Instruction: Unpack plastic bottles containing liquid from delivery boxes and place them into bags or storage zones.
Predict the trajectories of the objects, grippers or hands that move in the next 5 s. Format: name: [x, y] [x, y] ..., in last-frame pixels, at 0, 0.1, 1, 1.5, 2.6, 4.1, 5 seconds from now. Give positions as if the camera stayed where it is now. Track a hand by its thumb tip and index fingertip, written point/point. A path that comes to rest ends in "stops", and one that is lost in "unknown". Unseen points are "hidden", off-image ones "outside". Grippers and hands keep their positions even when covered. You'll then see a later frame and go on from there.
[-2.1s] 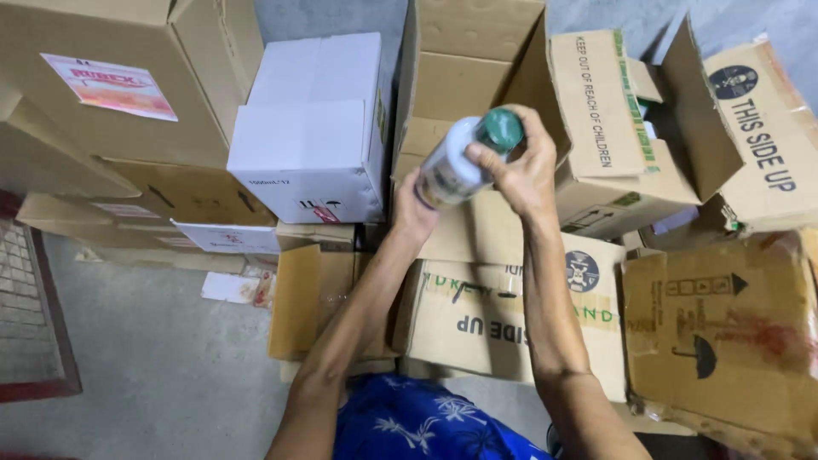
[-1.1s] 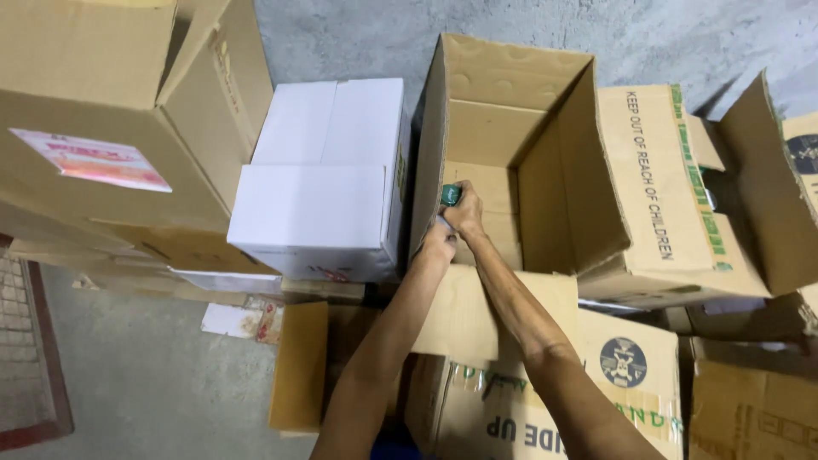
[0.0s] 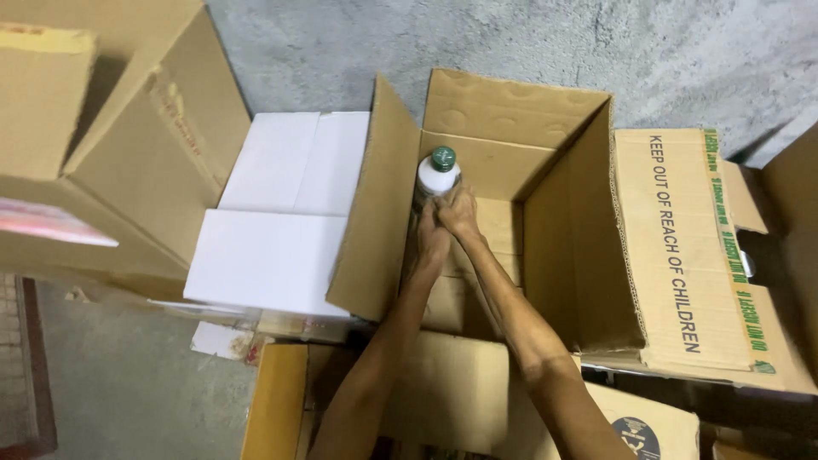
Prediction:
white bottle with green cap: [436, 180] [442, 185] [322, 316] stops
left hand: [443, 212]/[425, 194] [444, 237]/[436, 211] [336, 434]/[299, 398] outside outside outside outside
right hand: [437, 198]/[465, 171] [441, 212]/[464, 187] [388, 282]/[391, 253] outside/[243, 442] outside outside outside

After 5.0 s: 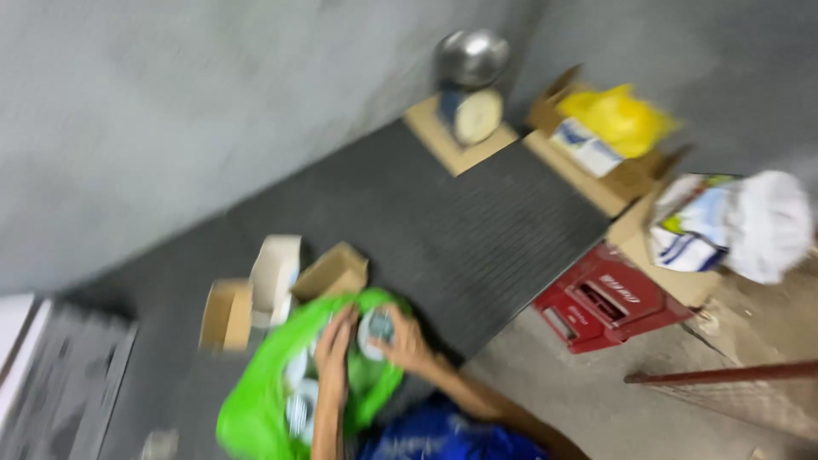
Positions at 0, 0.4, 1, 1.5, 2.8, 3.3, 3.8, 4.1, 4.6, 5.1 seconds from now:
white bottle with green cap: [376, 335] [379, 372] [595, 455] outside outside outside outside outside hidden outside
left hand: [345, 325]/[350, 309] [340, 349]/[356, 331] [502, 368]/[537, 373] [734, 456]/outside outside unknown
right hand: [367, 341]/[378, 309] [368, 376]/[380, 336] [537, 445]/[569, 402] outside outside outside outside outside unknown

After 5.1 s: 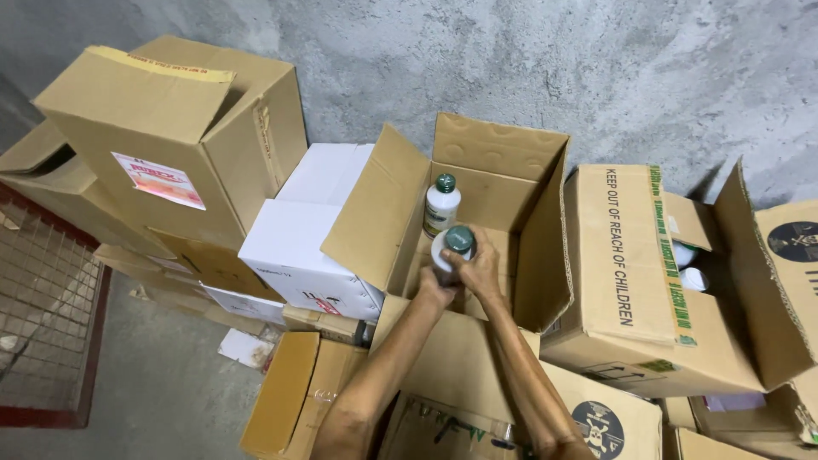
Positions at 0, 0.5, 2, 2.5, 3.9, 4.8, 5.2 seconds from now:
white bottle with green cap: [451, 254] [445, 230] [442, 311] stops
left hand: [437, 261]/[455, 254] [437, 243]/[452, 233] [461, 332]/[451, 296] [423, 371]/[406, 334] [384, 410]/[373, 384] [410, 383]/[391, 351] [450, 431]/[437, 392]
right hand: [443, 250]/[462, 226] [439, 237]/[450, 218] [420, 319]/[427, 287] [423, 356]/[433, 326] [485, 424]/[503, 390] [519, 434]/[517, 405] [494, 439]/[500, 411]

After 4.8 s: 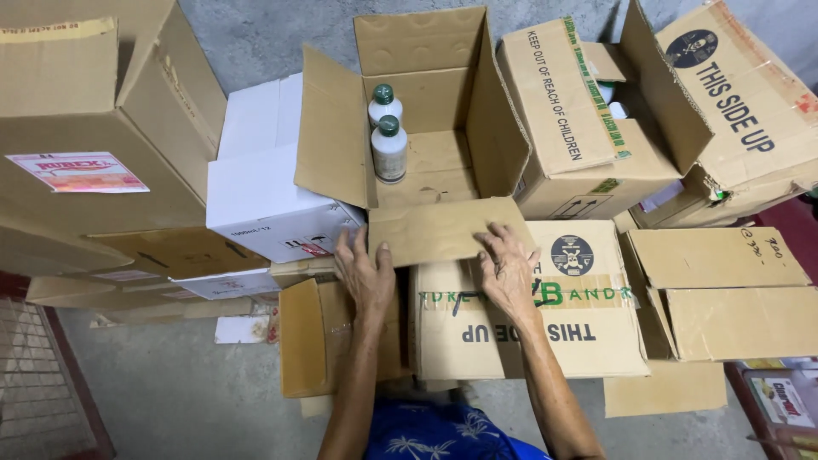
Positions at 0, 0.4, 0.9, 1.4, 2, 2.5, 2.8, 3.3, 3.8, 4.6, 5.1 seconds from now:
left hand: [384, 247]/[361, 227] [429, 277]/[412, 252] [393, 312]/[364, 297] [324, 408]/[284, 405] outside outside outside outside outside outside outside
right hand: [483, 257]/[477, 235] [465, 269]/[466, 248] [416, 308]/[414, 276] [339, 404]/[322, 371] outside/[268, 459] outside outside outside outside outside unknown

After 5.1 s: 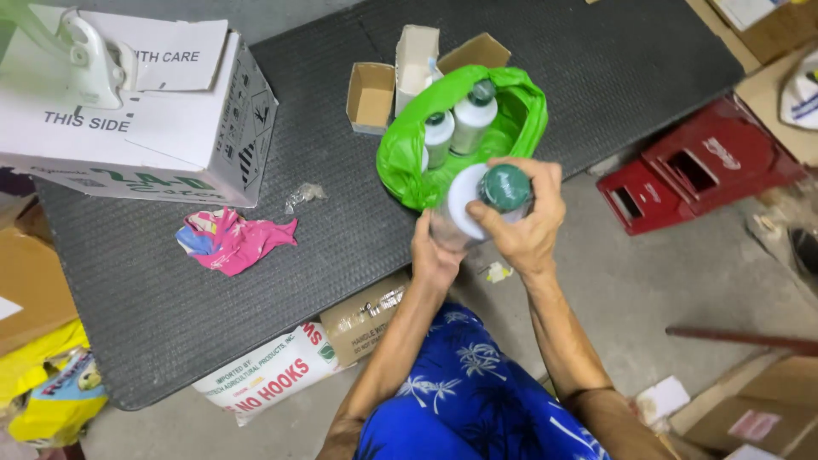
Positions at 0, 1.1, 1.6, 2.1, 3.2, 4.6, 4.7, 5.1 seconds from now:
white bottle with green cap: [476, 204] outside outside outside outside outside outside outside
left hand: [426, 211]/[446, 205] [693, 424]/[706, 450] outside outside outside outside outside outside
right hand: [465, 207]/[500, 167] outside outside outside outside outside outside outside

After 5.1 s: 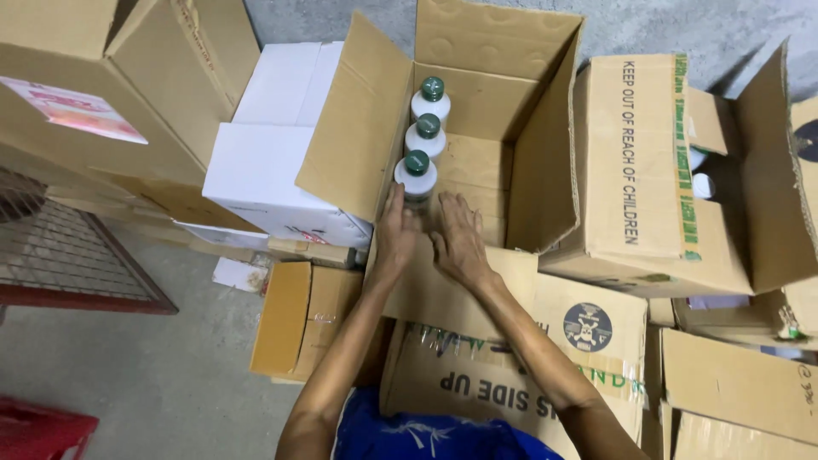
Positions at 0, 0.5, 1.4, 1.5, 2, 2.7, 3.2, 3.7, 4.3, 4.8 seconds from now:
left hand: [405, 211]/[396, 183] [401, 311]/[372, 270] [284, 458]/[237, 443] outside outside outside outside outside outside outside
right hand: [435, 236]/[445, 194] [403, 314]/[393, 271] [309, 447]/[275, 412] outside/[245, 459] outside outside outside outside outside unknown

